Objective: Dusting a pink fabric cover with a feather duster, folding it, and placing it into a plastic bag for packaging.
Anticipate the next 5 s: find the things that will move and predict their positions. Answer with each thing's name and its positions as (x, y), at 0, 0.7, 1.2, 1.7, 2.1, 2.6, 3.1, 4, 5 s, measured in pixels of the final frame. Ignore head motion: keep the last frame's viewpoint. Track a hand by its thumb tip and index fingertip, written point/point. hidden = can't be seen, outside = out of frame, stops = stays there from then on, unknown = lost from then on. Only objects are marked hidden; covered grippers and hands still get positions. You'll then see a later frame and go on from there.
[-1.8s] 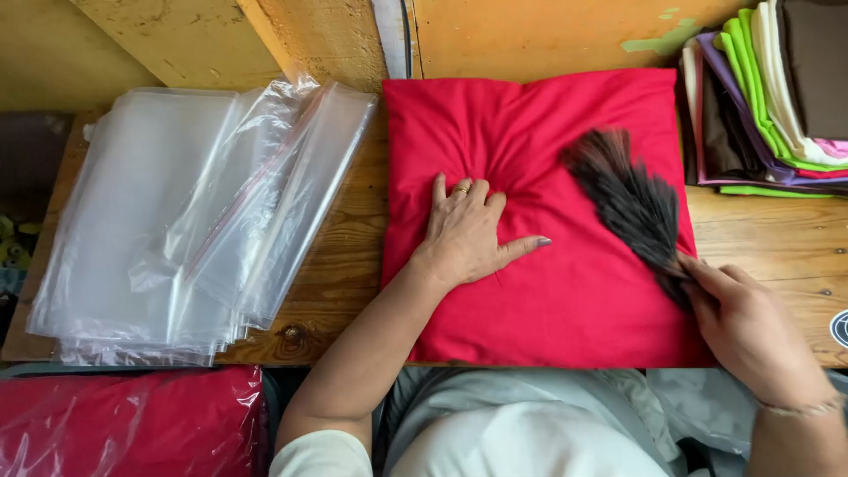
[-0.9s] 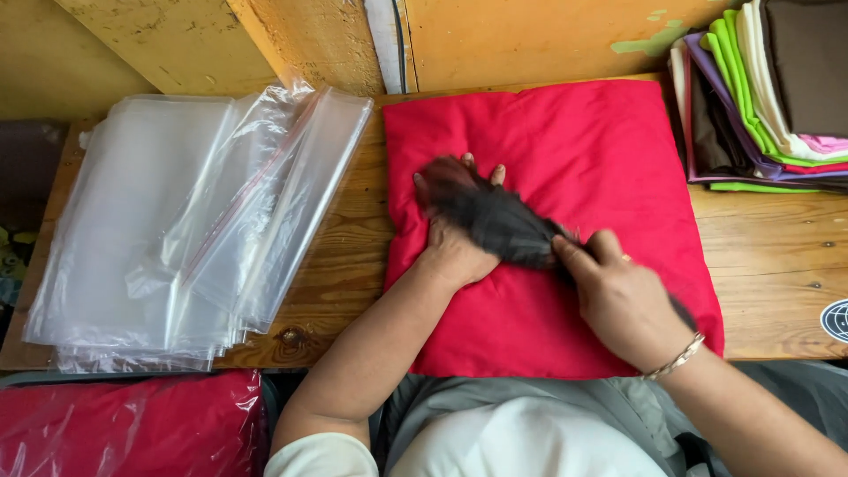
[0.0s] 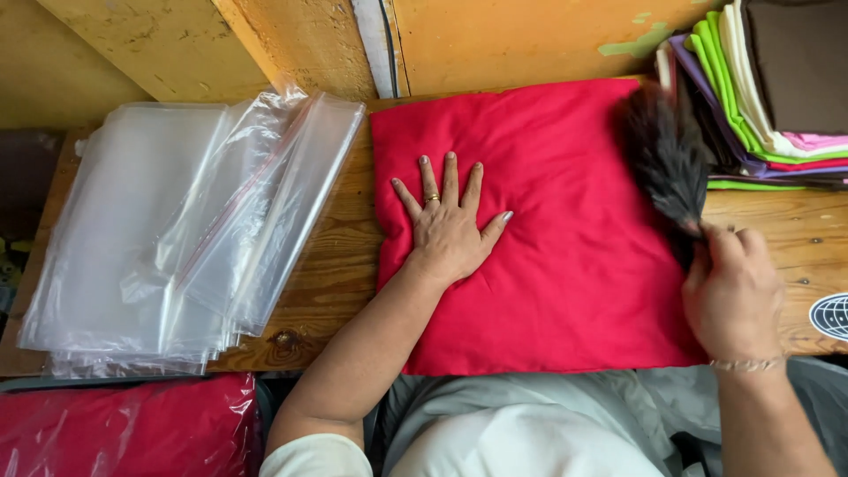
pink-red fabric cushion cover: (534, 228) (534, 222) (539, 220) (552, 221) (548, 217) (542, 219) (534, 211) (540, 219) (547, 235)
black feather duster: (689, 223) (688, 214) (614, 227) (576, 256) (614, 240) (649, 206) (591, 187) (591, 266) (500, 193)
left hand: (510, 213)/(476, 162) (512, 211)/(476, 161) (523, 220)/(509, 159) (540, 243)/(516, 183) (532, 225)/(494, 152) (532, 228)/(490, 151) (522, 225)/(491, 161) (532, 242)/(501, 173) (545, 286)/(531, 221)
right hand: (702, 249)/(703, 225) (695, 260)/(703, 237) (626, 253)/(625, 213) (592, 287)/(589, 240) (628, 275)/(626, 225) (654, 225)/(665, 207) (607, 195)/(609, 181) (595, 299)/(593, 251) (529, 202)/(510, 180)

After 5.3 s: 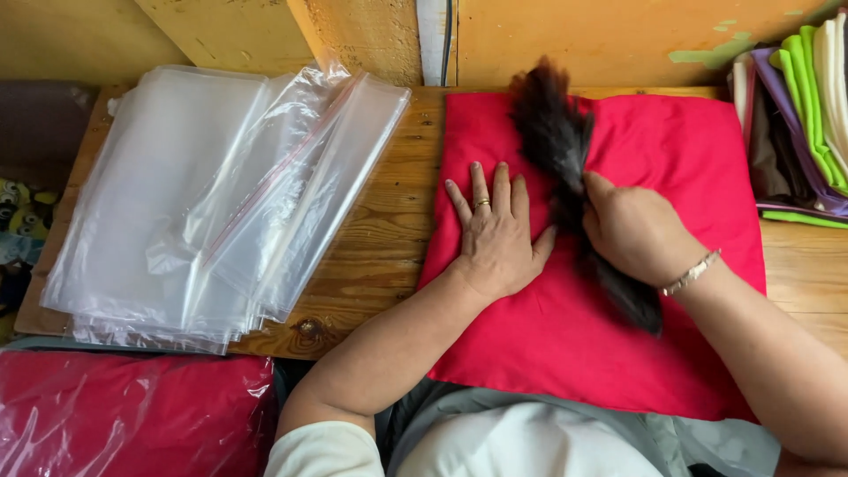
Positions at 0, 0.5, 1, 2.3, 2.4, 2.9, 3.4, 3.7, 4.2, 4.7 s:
pink-red fabric cushion cover: (596, 248) (600, 250) (595, 253) (557, 268) (558, 267) (557, 271) (611, 280) (615, 277) (617, 281) (613, 275)
black feather duster: (576, 199) (699, 212) (729, 248) (629, 297) (632, 289) (684, 253) (791, 259) (604, 263) (663, 196) (726, 233)
left hand: (551, 235)/(518, 179) (557, 236)/(523, 180) (537, 234)/(534, 222) (598, 278)/(588, 212) (605, 277)/(583, 217) (614, 282)/(588, 208) (623, 311)/(603, 231) (620, 312)/(626, 264) (613, 313)/(604, 234) (613, 304)/(592, 232)
right hand: (582, 210)/(590, 194) (704, 227)/(716, 223) (733, 266)/(740, 262) (640, 323)/(641, 272) (642, 314)/(647, 268) (682, 268)/(700, 272) (797, 272)/(821, 263) (638, 274)/(634, 261) (682, 204)/(689, 202) (736, 250)/(751, 244)

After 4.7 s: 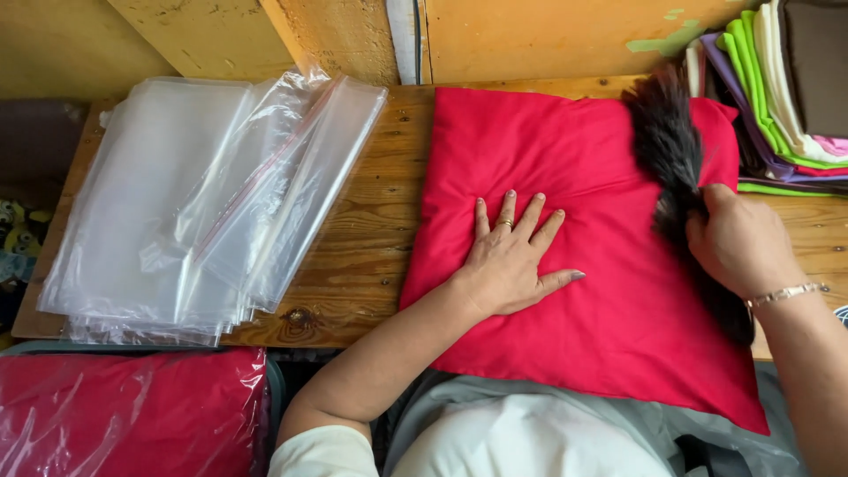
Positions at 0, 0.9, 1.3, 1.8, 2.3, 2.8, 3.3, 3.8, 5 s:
pink-red fabric cushion cover: (580, 248) (521, 229) (517, 229) (519, 228) (522, 230) (515, 224) (550, 252) (556, 253) (540, 248)
black feather duster: (686, 205) (600, 233) (609, 237) (654, 241) (672, 243) (640, 194) (570, 185) (668, 174) (659, 230)
left hand: (580, 274)/(560, 211) (559, 256)/(539, 192) (560, 254)/(542, 192) (564, 257)/(541, 191) (520, 236)/(507, 178) (484, 202)/(476, 201) (549, 224)/(527, 214) (558, 236)/(530, 175) (489, 227)/(520, 187)
right hand: (696, 220)/(710, 214) (614, 244)/(613, 216) (623, 251)/(623, 229) (657, 255)/(666, 235) (682, 256)/(694, 258) (663, 206)/(663, 200) (590, 197)/(593, 188) (685, 182)/(688, 185) (671, 241)/(668, 214)

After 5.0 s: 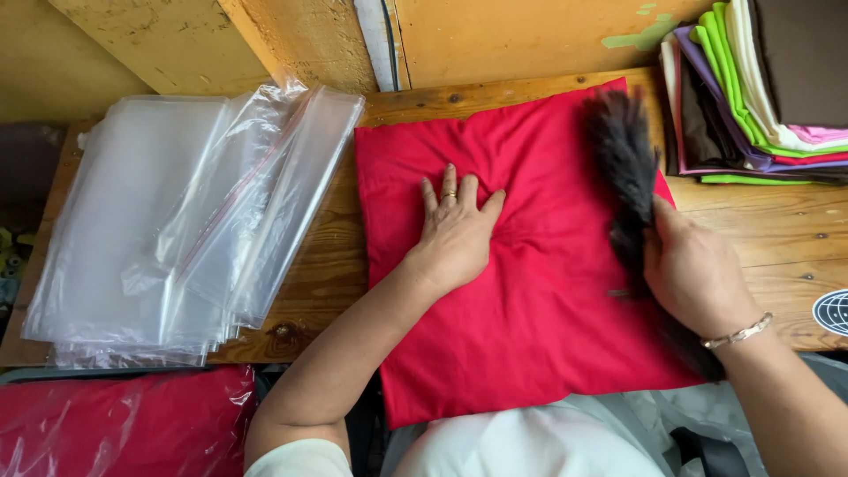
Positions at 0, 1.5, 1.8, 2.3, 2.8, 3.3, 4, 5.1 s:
pink-red fabric cushion cover: (523, 252) (510, 262) (509, 260) (508, 259) (510, 254) (498, 266) stops
black feather duster: (640, 228) (600, 217) (664, 189) (667, 179) stops
left hand: (471, 233)/(500, 192) (541, 250)/(503, 176) (535, 235)/(502, 174) (510, 233)/(503, 184) (508, 230)/(493, 179) (488, 235)/(477, 196) (512, 202)/(514, 163) (525, 196)/(532, 167)
right hand: (652, 239)/(648, 212) (622, 226)/(619, 190) (652, 191)/(697, 147) (547, 202)/(575, 160) (541, 198)/(564, 155) (519, 217)/(513, 183) (529, 208)/(541, 180) (539, 200)/(544, 172)

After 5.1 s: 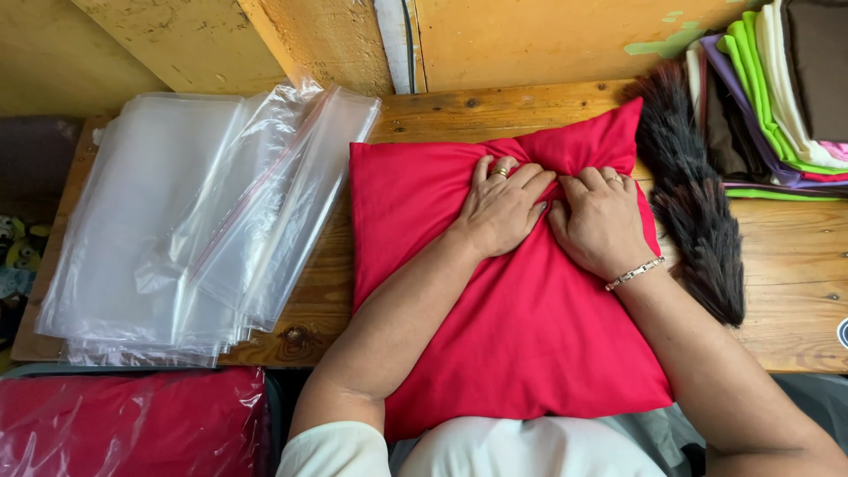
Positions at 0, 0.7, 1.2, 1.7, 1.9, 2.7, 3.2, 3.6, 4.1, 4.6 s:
pink-red fabric cushion cover: (509, 274) (506, 279) (504, 270) (545, 222) (558, 230) (520, 268) (528, 257) (525, 261) (528, 265) (536, 268)
left hand: (542, 207)/(550, 178) (529, 206)/(514, 151) (514, 182)/(499, 171) (467, 137)/(448, 142) (486, 165)/(450, 123) (518, 189)/(509, 149) (521, 187)/(512, 141) (507, 183)/(509, 138) (504, 192)/(483, 147) (499, 176)/(473, 136)
right hand: (556, 211)/(562, 183) (552, 210)/(554, 171) (591, 277)/(602, 276) (635, 96)/(637, 103) (562, 168)/(579, 124) (523, 219)/(522, 184) (534, 185)/(536, 139) (529, 205)/(523, 160) (538, 196)/(547, 147) (612, 181)/(630, 142)

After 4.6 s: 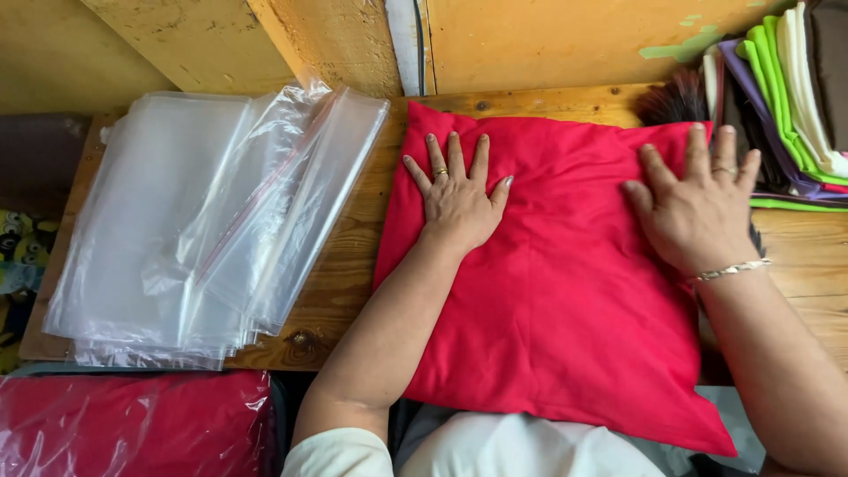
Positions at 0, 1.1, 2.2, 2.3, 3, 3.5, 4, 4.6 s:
pink-red fabric cushion cover: (546, 272) (537, 262) (542, 259) (542, 259) (534, 241) (540, 261) (538, 254) (535, 249)
black feather duster: (678, 106) (688, 205) (660, 253) (710, 242) (674, 198) (577, 214) (700, 204) (708, 226)
left hand: (509, 177)/(482, 136) (493, 172)/(483, 120) (529, 193)/(505, 145) (532, 193)/(505, 144) (493, 157)/(489, 158) (538, 201)/(501, 158) (545, 214)/(519, 162) (540, 206)/(512, 158)
right hand: (626, 184)/(645, 144) (703, 223)/(701, 188) (676, 286)/(678, 243) (718, 264)/(728, 259) (688, 214)/(696, 200) (585, 227)/(589, 209) (706, 208)/(713, 211) (717, 235)/(715, 230)

